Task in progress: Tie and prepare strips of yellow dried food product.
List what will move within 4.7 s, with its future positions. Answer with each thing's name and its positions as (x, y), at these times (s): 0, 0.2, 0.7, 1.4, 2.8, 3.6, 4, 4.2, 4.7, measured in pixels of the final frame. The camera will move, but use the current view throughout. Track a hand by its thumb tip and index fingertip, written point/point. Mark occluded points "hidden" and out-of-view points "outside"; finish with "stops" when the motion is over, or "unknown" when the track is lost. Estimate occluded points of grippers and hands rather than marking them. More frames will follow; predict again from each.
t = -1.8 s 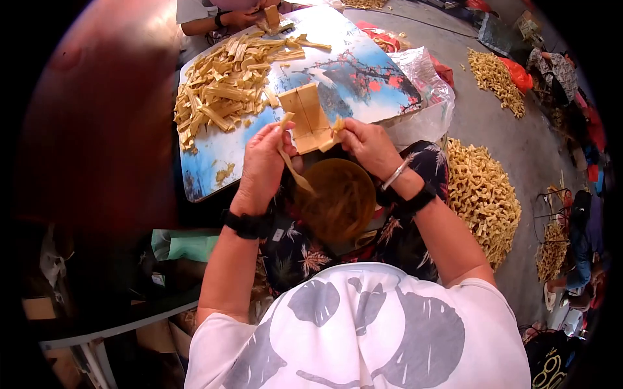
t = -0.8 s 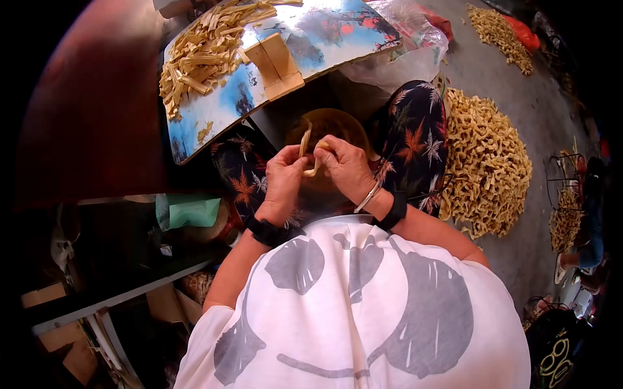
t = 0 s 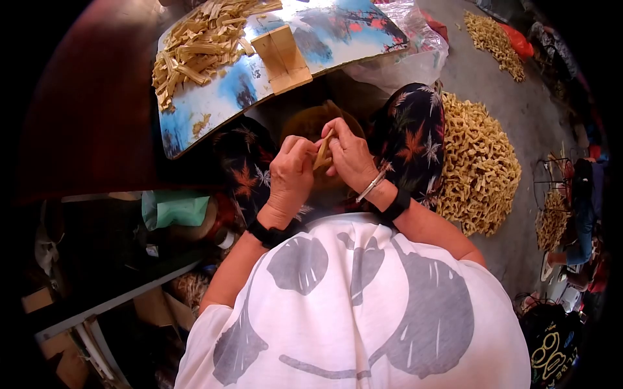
long yellow tofu skin strip: (323, 151) (317, 142) (312, 143) (311, 134) (328, 140) (269, 49) (265, 115) (263, 107) (317, 108)
yellow tofu skin knot: hidden hidden hidden hidden hidden hidden (288, 43) (312, 44) hidden
left hand: (308, 152)/(314, 147) (309, 146)/(313, 138) (306, 141)/(311, 128) (299, 133)/(305, 125) (318, 150)/(322, 164) (259, 53)/(261, 60) (257, 53)/(261, 59) (247, 59)/(258, 59) (316, 119)/(313, 118)
right hand: (329, 140)/(323, 133) (322, 132)/(320, 129) (322, 134)/(308, 136) (322, 145)/(329, 139) (323, 131)/(328, 131) (290, 34)/(298, 37) (291, 44)/(297, 42) (311, 48)/(311, 48) (317, 111)/(315, 105)

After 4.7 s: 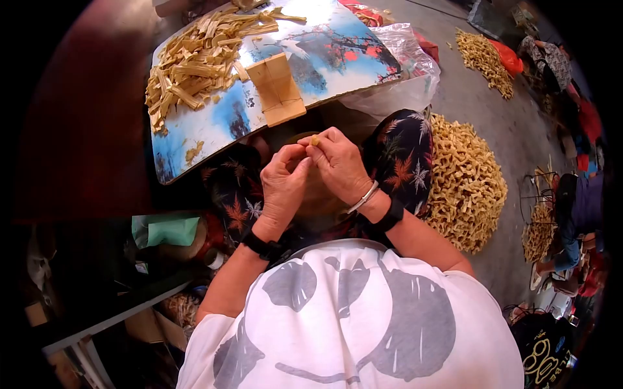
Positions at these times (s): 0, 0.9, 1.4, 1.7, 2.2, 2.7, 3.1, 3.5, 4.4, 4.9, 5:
long yellow tofu skin strip: (311, 144) (344, 173) (347, 176) (349, 177) (353, 180) (335, 167) (341, 163) (336, 177) (329, 181) (319, 162) (301, 137)
left hand: (308, 155)/(306, 152) (328, 179)/(335, 179) (348, 197)/(355, 180) (346, 197)/(357, 185) (352, 189)/(349, 189) (323, 181)/(338, 167) (342, 188)/(345, 177) (330, 184)/(333, 184) (317, 183)/(318, 192) (310, 170)/(313, 178) (288, 145)/(291, 156)
right hand: (310, 148)/(308, 141) (322, 202)/(324, 199) (338, 167)/(338, 169) (331, 165)/(333, 163) (349, 174)/(345, 175) (343, 183)/(351, 180) (336, 174)/(336, 172) (340, 159)/(338, 166) (311, 194)/(316, 184) (322, 147)/(323, 152) (311, 123)/(309, 131)

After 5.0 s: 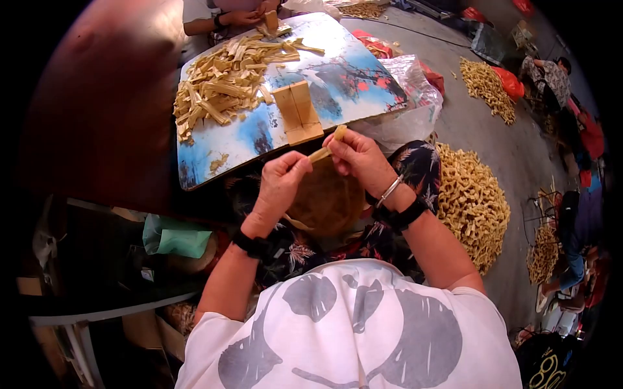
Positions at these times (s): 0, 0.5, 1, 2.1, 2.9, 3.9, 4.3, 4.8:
long yellow tofu skin strip: (319, 154) (296, 103) (278, 108) (330, 194) (341, 202) (325, 194) (317, 183) (333, 192)
left hand: (308, 160)/(310, 170) (285, 106)/(284, 106) (288, 108)/(287, 107) (313, 189)/(330, 213) (330, 204)/(338, 193) (312, 183)/(313, 184) (317, 191)/(320, 182) (326, 198)/(332, 193)
right hand: (329, 141)/(327, 148) (310, 94)/(313, 97) (315, 108)/(319, 105) (330, 177)/(332, 177) (346, 184)/(343, 195) (333, 197)/(336, 198) (325, 203)/(331, 199) (334, 179)/(325, 186)

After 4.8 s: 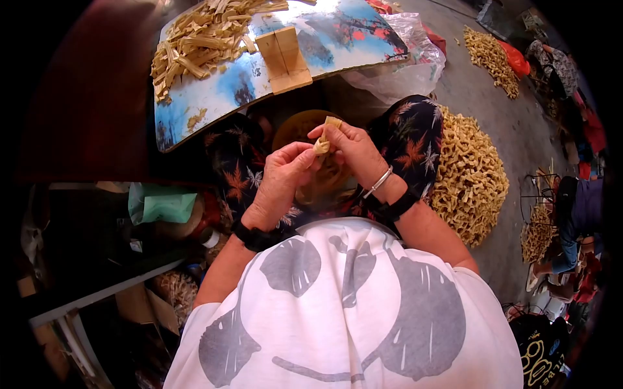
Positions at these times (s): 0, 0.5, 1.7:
long yellow tofu skin strip: (322, 144) (323, 148) (282, 47)
left hand: (315, 151)/(321, 145) (320, 155)/(323, 145) (268, 48)/(268, 54)
right hand: (323, 129)/(314, 138) (322, 133)/(321, 133) (297, 40)/(302, 39)

